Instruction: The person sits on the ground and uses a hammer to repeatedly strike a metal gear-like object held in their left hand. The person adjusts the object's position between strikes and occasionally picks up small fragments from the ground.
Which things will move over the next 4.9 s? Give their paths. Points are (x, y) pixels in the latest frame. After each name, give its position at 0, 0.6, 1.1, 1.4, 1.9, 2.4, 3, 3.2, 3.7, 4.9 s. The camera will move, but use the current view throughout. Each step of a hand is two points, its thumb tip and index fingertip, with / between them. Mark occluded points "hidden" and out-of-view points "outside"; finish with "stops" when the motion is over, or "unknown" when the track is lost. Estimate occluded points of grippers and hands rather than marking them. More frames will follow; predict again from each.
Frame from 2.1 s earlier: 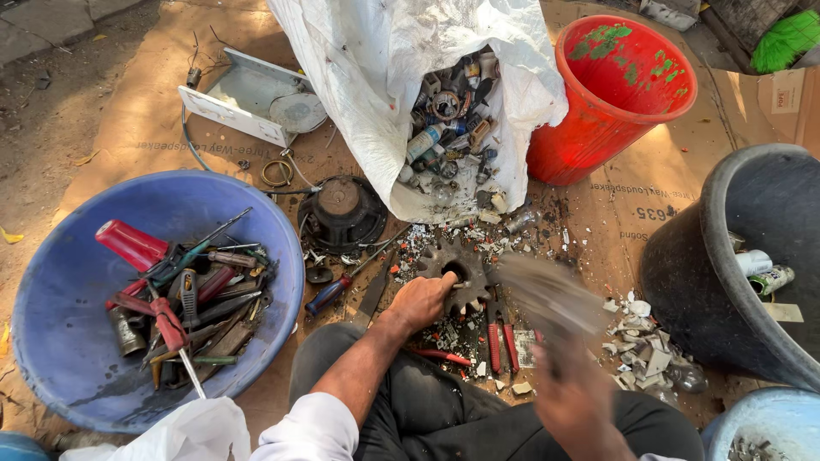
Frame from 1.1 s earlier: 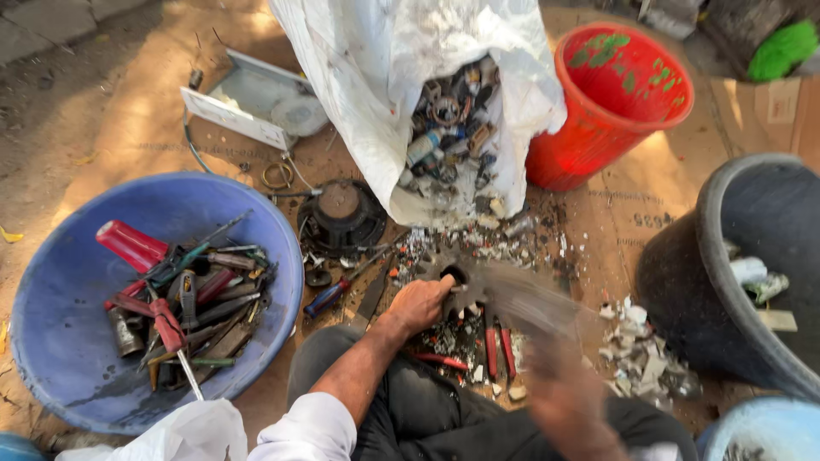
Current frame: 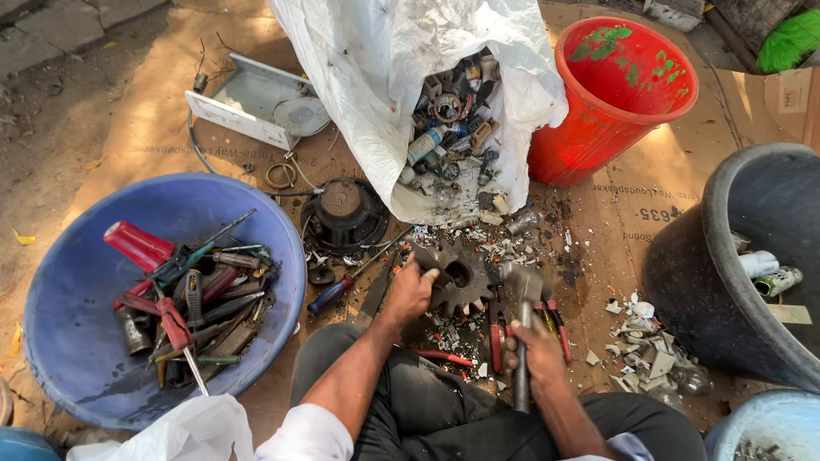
steel hammer with dark handle: (524, 320) (500, 340) stops
flat metal strip with a pin: (427, 260) (437, 284) (433, 291) (459, 312) (465, 303) (465, 298) (460, 296) (454, 301) hidden (447, 265)
left hand: (432, 273)/(431, 264) (455, 297)/(454, 290) (446, 299)/(448, 292) (463, 311)/(458, 310) (472, 315)/(466, 311) (472, 309)/(466, 312) (471, 313)/(473, 315) (455, 298)/(458, 300) (431, 290)/(427, 296) (454, 274)/(461, 266)
right hand: (515, 325)/(520, 314) (490, 317)/(481, 312) (492, 314)/(477, 309) (487, 314)/(478, 305) (486, 316)/(478, 301) (488, 311)/(480, 302) (487, 302)/(477, 308) (481, 302)/(474, 298) (465, 321)/(464, 310) (463, 319)/(464, 312)

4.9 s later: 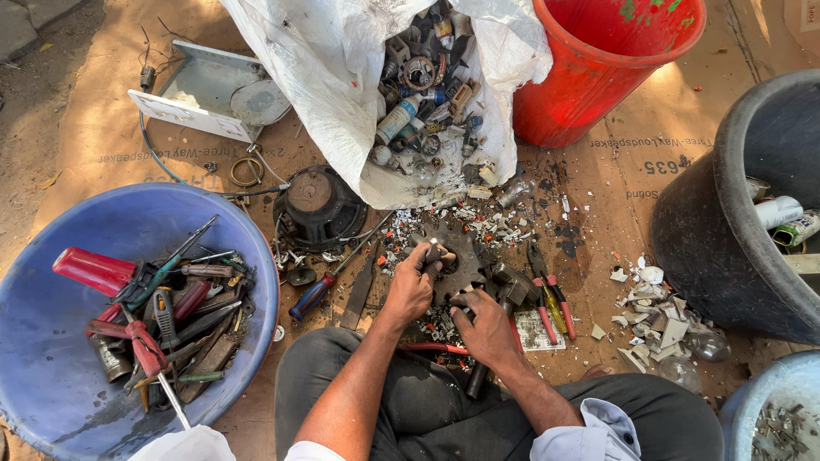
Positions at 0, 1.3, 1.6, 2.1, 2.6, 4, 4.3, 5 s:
steel hammer with dark handle: (497, 330) (497, 330) (497, 330) (497, 330) (495, 326) (548, 285) (494, 273) (530, 273)
left hand: (439, 264)/(446, 254) (435, 266)/(433, 250) (435, 266)/(432, 251) (435, 268)/(435, 252) (438, 281)/(435, 265) (433, 279)/(436, 264) (432, 279)/(434, 265) (426, 287)/(434, 269)
right hand: (454, 310)/(455, 302) (451, 311)/(453, 302) (451, 311)/(452, 303) (451, 312)/(453, 302) (484, 322)/(507, 307) (521, 320)/(544, 279) (516, 324)/(530, 268) (520, 332)/(538, 273)

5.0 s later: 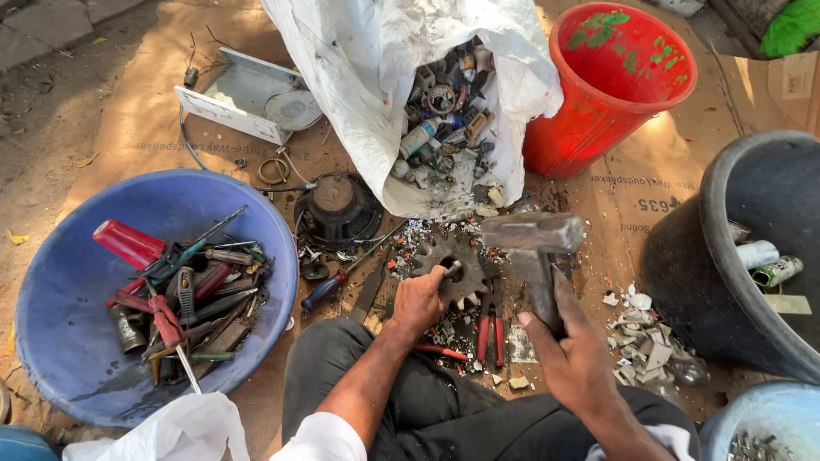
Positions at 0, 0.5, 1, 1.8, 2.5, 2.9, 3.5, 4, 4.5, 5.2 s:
steel hammer with dark handle: (538, 273) (594, 309) (529, 290) (526, 333) (511, 330) (506, 334) (504, 333) (488, 286) (685, 342) (488, 289)
flat metal strip with a pin: (448, 271) (444, 277) (443, 282) (432, 263) (442, 274) (437, 271) (440, 272) (444, 274) stops
right hand: (524, 328)/(544, 277) (550, 350)/(579, 309) (525, 339)/(548, 292) (516, 344)/(524, 321) (503, 345)/(513, 322) (499, 346)/(508, 324) (498, 349)/(511, 326) (500, 324)/(516, 279) (545, 343)/(550, 312) (502, 320)/(520, 280)

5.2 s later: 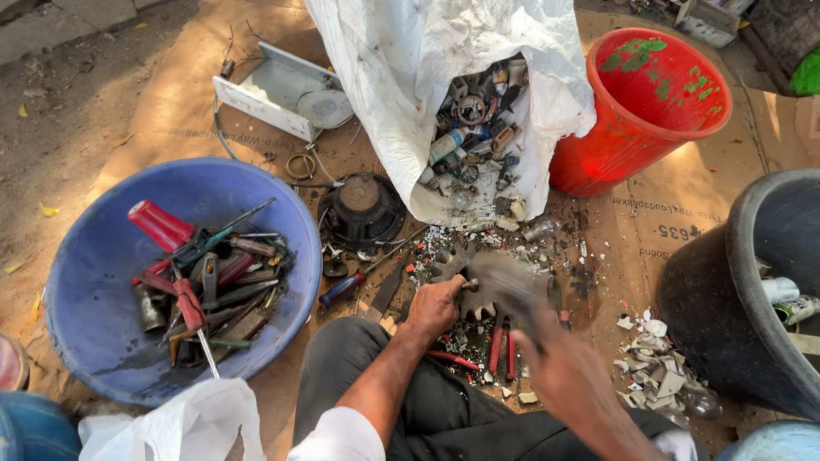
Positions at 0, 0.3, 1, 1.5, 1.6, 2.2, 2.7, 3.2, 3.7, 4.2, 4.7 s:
steel hammer with dark handle: (515, 301) (587, 307) (519, 307) (608, 329) (517, 300) (510, 297) (511, 296) (523, 349) (500, 365) stops
flat metal strip with a pin: (465, 284) (466, 281) (464, 288) (465, 281) (464, 285) (460, 287) (447, 274) (435, 263) (452, 288) (520, 319) (525, 317)
left hand: (451, 291)/(462, 281) (451, 293)/(465, 279) (452, 299)/(463, 284) (450, 296)/(465, 278) (450, 297)/(465, 280) (454, 296)/(466, 280) (455, 297)/(462, 281) (441, 265)/(435, 266) (457, 286)/(461, 286) (442, 325)/(443, 317) (493, 333)/(499, 303)
right hand: (527, 333)/(547, 294) (559, 346)/(579, 310) (526, 332)/(540, 303) (552, 346)/(576, 321) (522, 332)/(543, 303) (519, 332)/(535, 298) (516, 337)/(530, 306) (512, 342)/(512, 343) (495, 327)/(493, 319) (518, 313)/(495, 309) (509, 320)/(488, 304)

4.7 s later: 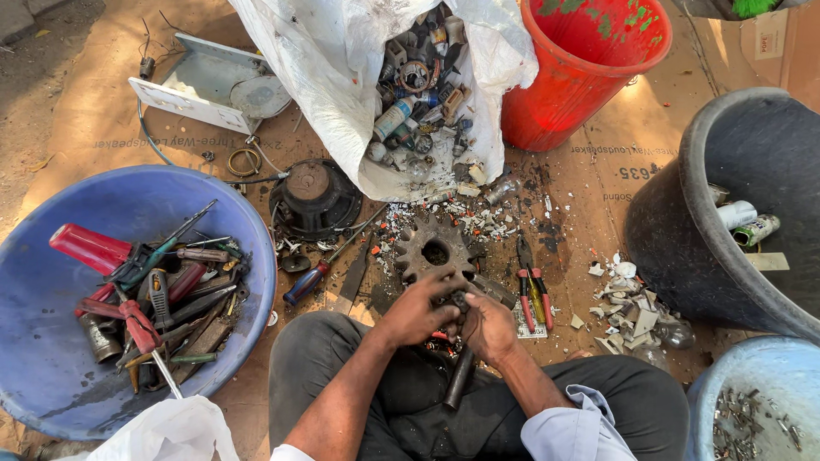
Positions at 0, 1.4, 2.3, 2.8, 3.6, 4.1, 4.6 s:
steel hammer with dark handle: (474, 339) (474, 339) (499, 316) (447, 269) (459, 271) (465, 275) (480, 302)
left hand: (457, 310)/(460, 278) (469, 303)/(470, 283) (407, 280)/(406, 269) (407, 276)/(412, 267) (408, 280)/(408, 275) (408, 282)/(407, 275) (406, 268)/(405, 267)
right hand: (473, 294)/(450, 281) (488, 281)/(464, 276) (485, 314)/(508, 297) (457, 299)/(462, 260) (459, 301)/(471, 264) (460, 303)/(476, 266) (466, 306)/(472, 301)

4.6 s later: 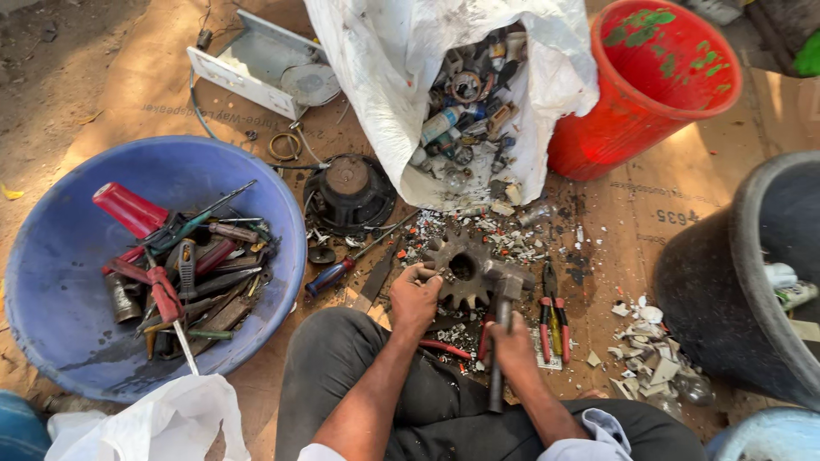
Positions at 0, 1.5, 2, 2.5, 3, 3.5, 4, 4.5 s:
steel hammer with dark handle: (502, 323) (489, 312) (497, 324) stops
small metal fragment: (425, 271) (420, 259) (474, 298) (476, 303) (474, 299) (463, 298) (478, 296) hidden
left hand: (437, 277)/(435, 275) (425, 258)/(425, 252) (474, 290)/(478, 289) (475, 307)/(477, 299) (471, 298)/(471, 292) (457, 286)/(461, 278) (447, 282)/(487, 288) (434, 281)/(430, 278)
right hand: (488, 324)/(495, 321) (455, 286)/(458, 274) (480, 303)/(477, 299) (483, 306)/(475, 307) (482, 300)/(477, 296) (479, 310)/(477, 298) (504, 298)/(469, 295) (701, 392)/(699, 373)

